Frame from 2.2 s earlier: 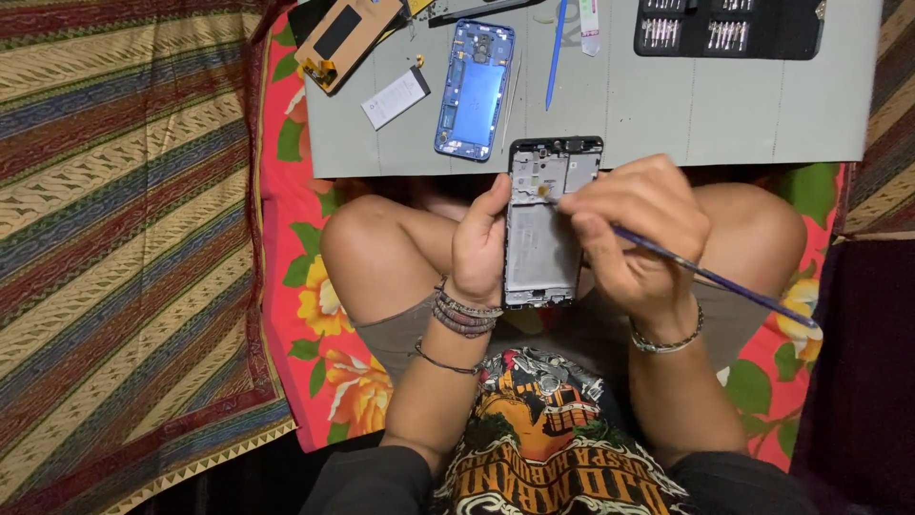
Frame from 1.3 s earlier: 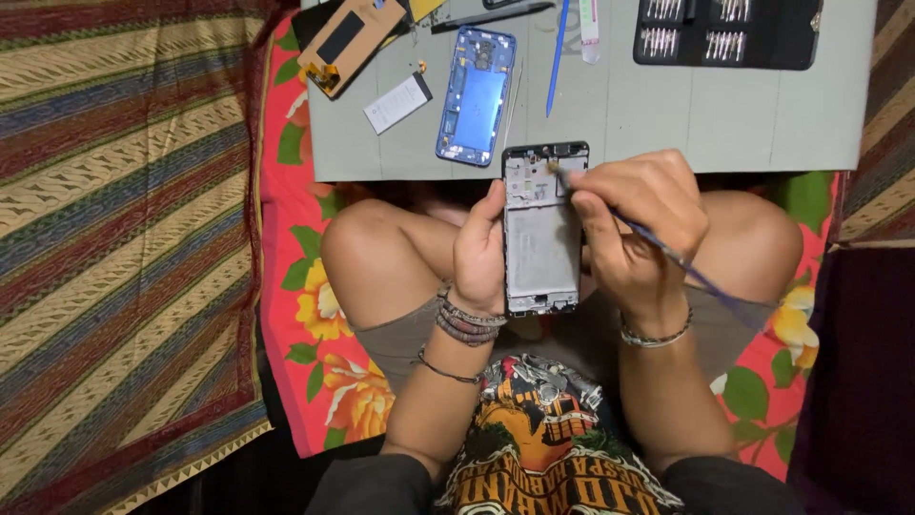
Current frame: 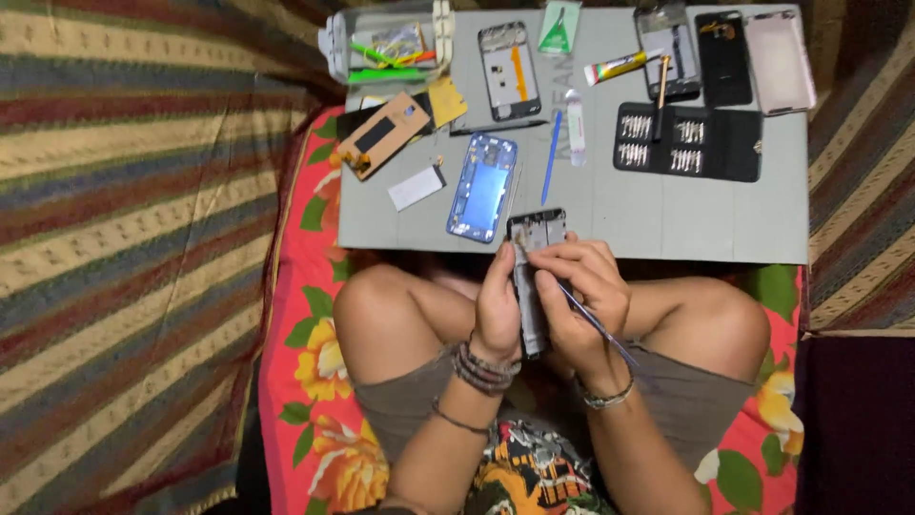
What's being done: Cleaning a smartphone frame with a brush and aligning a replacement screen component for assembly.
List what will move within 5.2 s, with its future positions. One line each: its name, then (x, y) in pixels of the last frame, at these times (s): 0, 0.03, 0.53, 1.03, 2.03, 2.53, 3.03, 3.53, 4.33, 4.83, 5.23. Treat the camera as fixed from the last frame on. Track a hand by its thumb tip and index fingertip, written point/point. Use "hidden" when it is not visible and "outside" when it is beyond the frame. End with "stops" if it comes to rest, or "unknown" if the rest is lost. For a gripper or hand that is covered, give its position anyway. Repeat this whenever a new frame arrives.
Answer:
thin paintbrush with dark blue handle: (583, 310) (583, 314) (585, 307) (639, 303) (613, 319) (617, 333) (615, 323) (643, 311) (626, 301) (658, 290) (689, 298)
left hand: (513, 240)/(549, 227) (511, 238)/(548, 225) (500, 233)/(545, 221) (502, 225)/(553, 219) (512, 236)/(545, 212) (512, 246)/(547, 217) (491, 230)/(548, 224) (483, 233)/(545, 221) (485, 231)/(541, 220) (492, 226)/(552, 219) (487, 241)/(555, 236)
right hand: (539, 266)/(532, 256) (534, 266)/(526, 257) (537, 250)/(532, 249) (574, 246)/(567, 240) (549, 264)/(548, 238) (546, 279)/(544, 260) (548, 267)/(543, 261) (595, 250)/(592, 244) (584, 261)/(579, 245) (588, 254)/(590, 256) (620, 245)/(620, 244)

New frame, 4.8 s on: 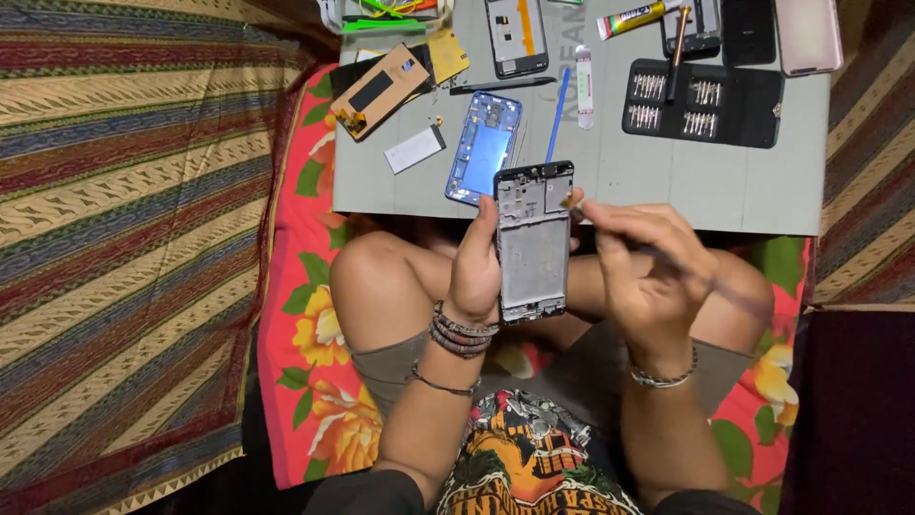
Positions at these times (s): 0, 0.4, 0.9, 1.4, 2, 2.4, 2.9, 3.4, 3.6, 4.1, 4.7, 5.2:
smartphone frame with grey interior: (533, 242) (533, 257) (534, 261) (531, 263) (534, 262) (540, 261) (550, 264) (558, 283) (562, 282) (564, 276) (562, 251) (569, 255)
thin paintbrush with dark blue handle: (666, 257) (699, 265) (679, 265) (728, 266) (703, 272) (677, 270) (658, 271) (726, 284) (728, 286) (722, 268) (697, 251) (699, 251)
left hand: (493, 189)/(557, 182) (488, 205)/(559, 200) (491, 213)/(551, 201) (481, 211)/(555, 210) (487, 211)/(560, 206) (499, 214)/(556, 202) (511, 216)/(571, 208) (506, 227)/(594, 241) (515, 232)/(600, 242) (530, 248)/(571, 213) (536, 215)/(574, 193) (547, 220)/(577, 191)
right hand: (594, 218)/(596, 220) (629, 209)/(629, 208) (590, 229)/(579, 231) (637, 227)/(625, 227) (632, 218)/(620, 212) (603, 211)/(590, 215) (581, 219)/(572, 219) (667, 250)/(651, 245) (676, 256)/(658, 248) (663, 235)/(648, 228) (641, 216)/(634, 203) (643, 217)/(635, 204)

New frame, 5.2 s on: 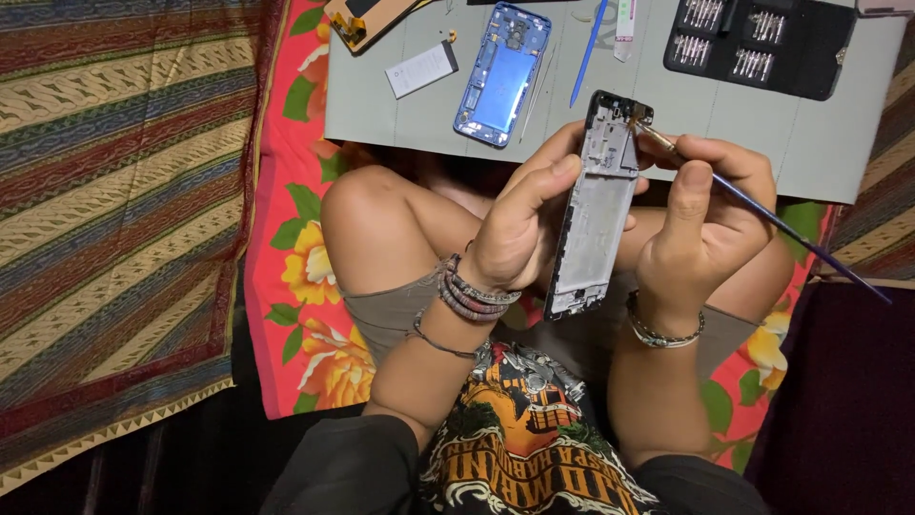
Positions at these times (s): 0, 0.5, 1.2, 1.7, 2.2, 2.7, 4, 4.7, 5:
smartphone frame with grey interior: (598, 205) (598, 194) (545, 132) (512, 123) (505, 125) (501, 128) (495, 122) (500, 120) (435, 108)
thin paintbrush with dark blue handle: (759, 210) (745, 228) (726, 281) (744, 307) (635, 319) (705, 304) (665, 310) (592, 275) (619, 147)
left hand: (579, 161)/(616, 129) (585, 156)/(602, 103) (493, 93)/(569, 54) (437, 85)/(537, 31) (427, 100)/(535, 47) (422, 98)/(522, 48) (414, 101)/(513, 38) (427, 100)/(519, 45) (377, 85)/(450, 48)
right hand: (700, 164)/(687, 148) (675, 179)/(673, 158) (617, 245)/(600, 243) (662, 243)/(648, 239) (577, 265)/(568, 255) (653, 237)/(643, 225) (598, 257)/(594, 246) (553, 262)/(540, 258) (622, 170)/(617, 163)

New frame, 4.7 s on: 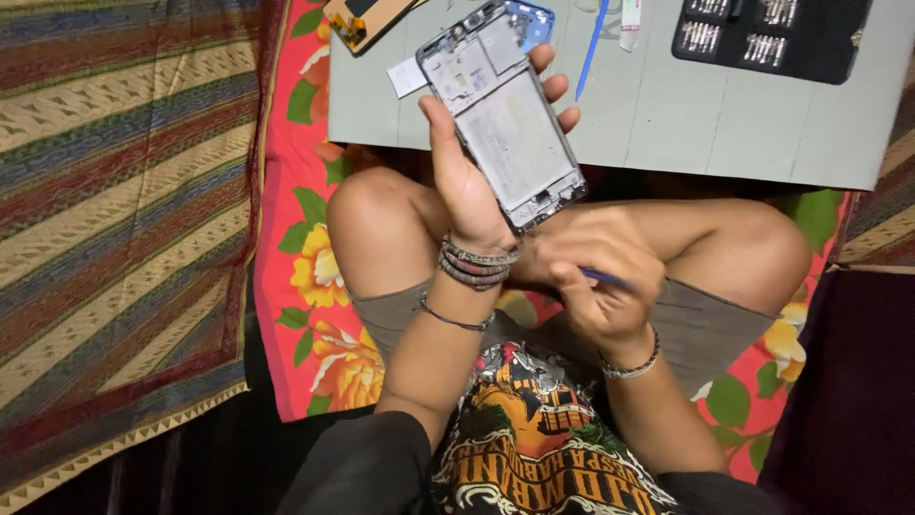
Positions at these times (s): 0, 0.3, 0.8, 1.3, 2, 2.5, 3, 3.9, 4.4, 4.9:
smartphone frame with grey interior: (500, 120) (435, 109) (399, 119) (379, 125) (393, 128) (378, 126) (359, 130) (369, 186) (390, 166) (415, 135)
thin paintbrush with dark blue handle: (598, 276) (626, 140) (581, 39) (572, 27) (560, 38) (621, 34) (630, 55) hidden hidden hidden
left hand: (425, 102)/(517, 43) (375, 89)/(448, 48) (350, 107)/(389, 70) (332, 125)/(359, 81) (353, 119)/(379, 79) (331, 123)/(354, 82) (311, 125)/(333, 81) (330, 175)/(377, 148) (355, 150)/(408, 130) (375, 112)/(436, 93)
right hand: (557, 264)/(544, 260) (627, 166)/(622, 158) (588, 67)/(588, 48) (593, 56)/(591, 50) (584, 93)/(596, 73) (631, 84)/(634, 74) (649, 98)/(647, 76) (509, 211)/(535, 179) (591, 195)/(600, 177) (511, 278)/(551, 277)

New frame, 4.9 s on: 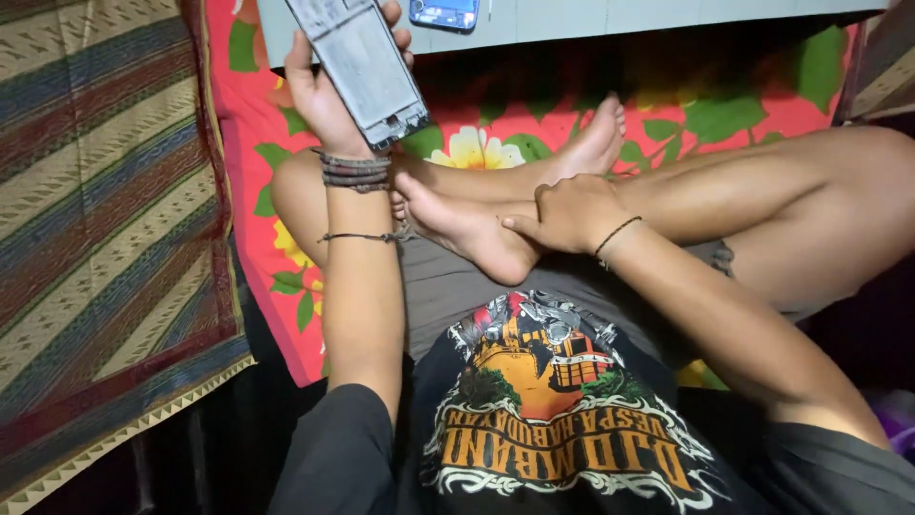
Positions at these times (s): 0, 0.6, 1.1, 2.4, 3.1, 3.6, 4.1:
smartphone frame with grey interior: (357, 60) (371, 102) (398, 129) (426, 52) (400, 86) (407, 20) outside
left hand: (303, 36)/(373, 2) (330, 89)/(383, 61) (357, 102)/(418, 99) (377, 23)/(447, 0) (347, 70)/(418, 44) (350, 6)/outside outside
right hand: (501, 220)/(550, 214) (564, 114)/(573, 119) (491, 163)/(490, 138) (567, 30)/(565, 10) (488, 12)/outside outside (538, 3)/outside

